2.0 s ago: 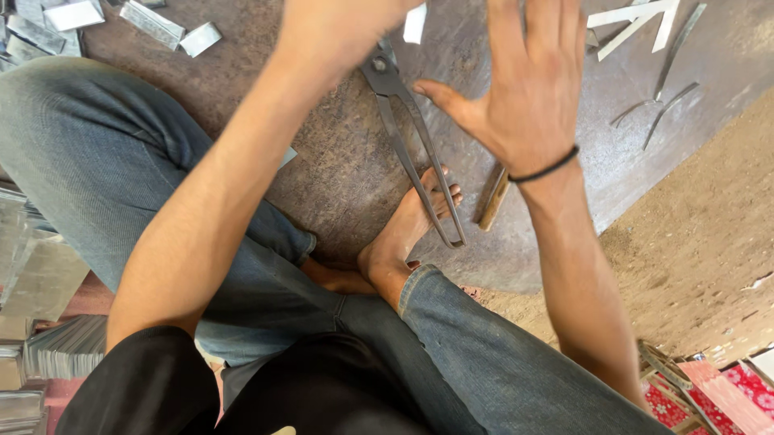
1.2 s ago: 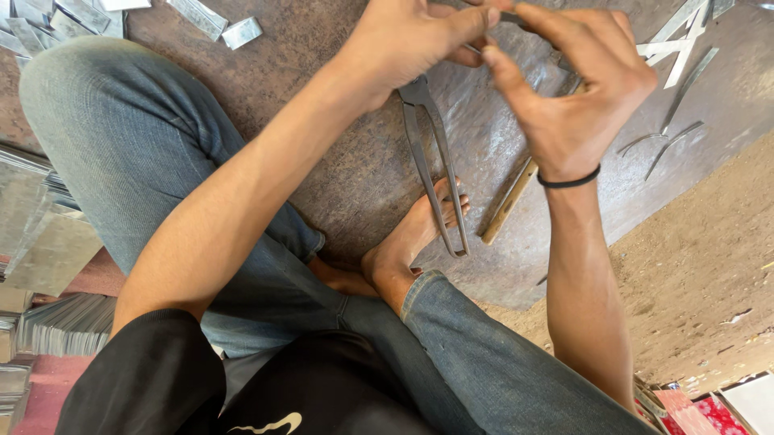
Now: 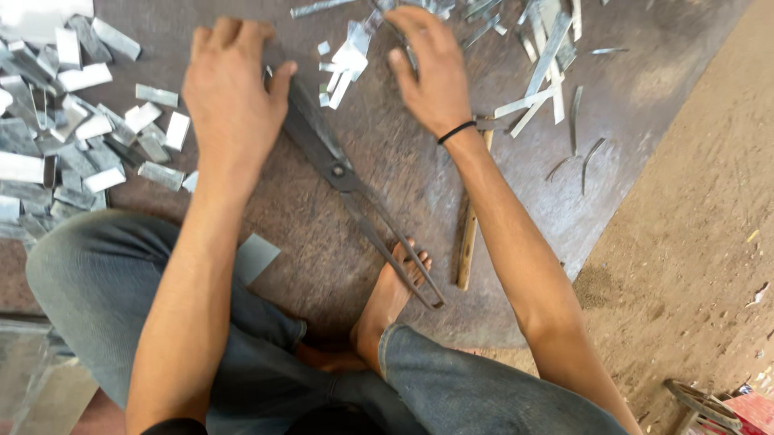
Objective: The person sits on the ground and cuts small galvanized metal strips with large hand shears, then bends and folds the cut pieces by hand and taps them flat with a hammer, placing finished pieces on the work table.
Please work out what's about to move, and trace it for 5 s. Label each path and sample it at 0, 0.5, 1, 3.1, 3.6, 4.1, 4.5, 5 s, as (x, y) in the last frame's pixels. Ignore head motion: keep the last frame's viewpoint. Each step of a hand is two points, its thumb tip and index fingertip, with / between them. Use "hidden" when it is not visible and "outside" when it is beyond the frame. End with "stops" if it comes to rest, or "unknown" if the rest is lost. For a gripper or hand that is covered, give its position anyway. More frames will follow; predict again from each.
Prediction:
large iron hand shears: (341, 175) (341, 175) (341, 175) (352, 149) (353, 150) (340, 158) (327, 210) (327, 210)
galvanized metal strip: hidden hidden (372, 113) hidden (326, 99) (358, 115) (386, 129) (382, 135)
left hand: (285, 73)/(265, 44) (387, 122)/(387, 90) (374, 98)/(371, 78) unknown
right hand: (397, 59)/(395, 21) (455, 2)/(462, 0) (386, 156)/(387, 146) (376, 219)/(387, 228) (383, 221)/(381, 233) (373, 227)/(386, 217) (424, 137)/(425, 125) (396, 160)/(399, 146)

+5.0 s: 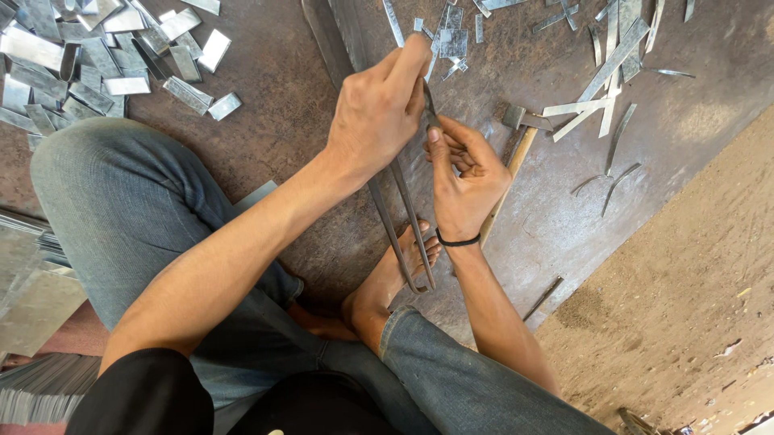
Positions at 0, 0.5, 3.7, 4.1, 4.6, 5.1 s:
large iron hand shears: (376, 179) (376, 179) (376, 179) (376, 179) (376, 179) (366, 116)
wide galvanized metal strip: hidden hidden hidden outside (454, 48) outside
left hand: (421, 74)/(414, 59) (438, 95)/(440, 90) outside outside (438, 59)/(434, 52) outside/(276, 10)
right hand: (438, 134)/(444, 120) (441, 132)/(447, 118) (463, 63)/(472, 54) outside (448, 96)/(474, 72) (384, 233)/(394, 213)

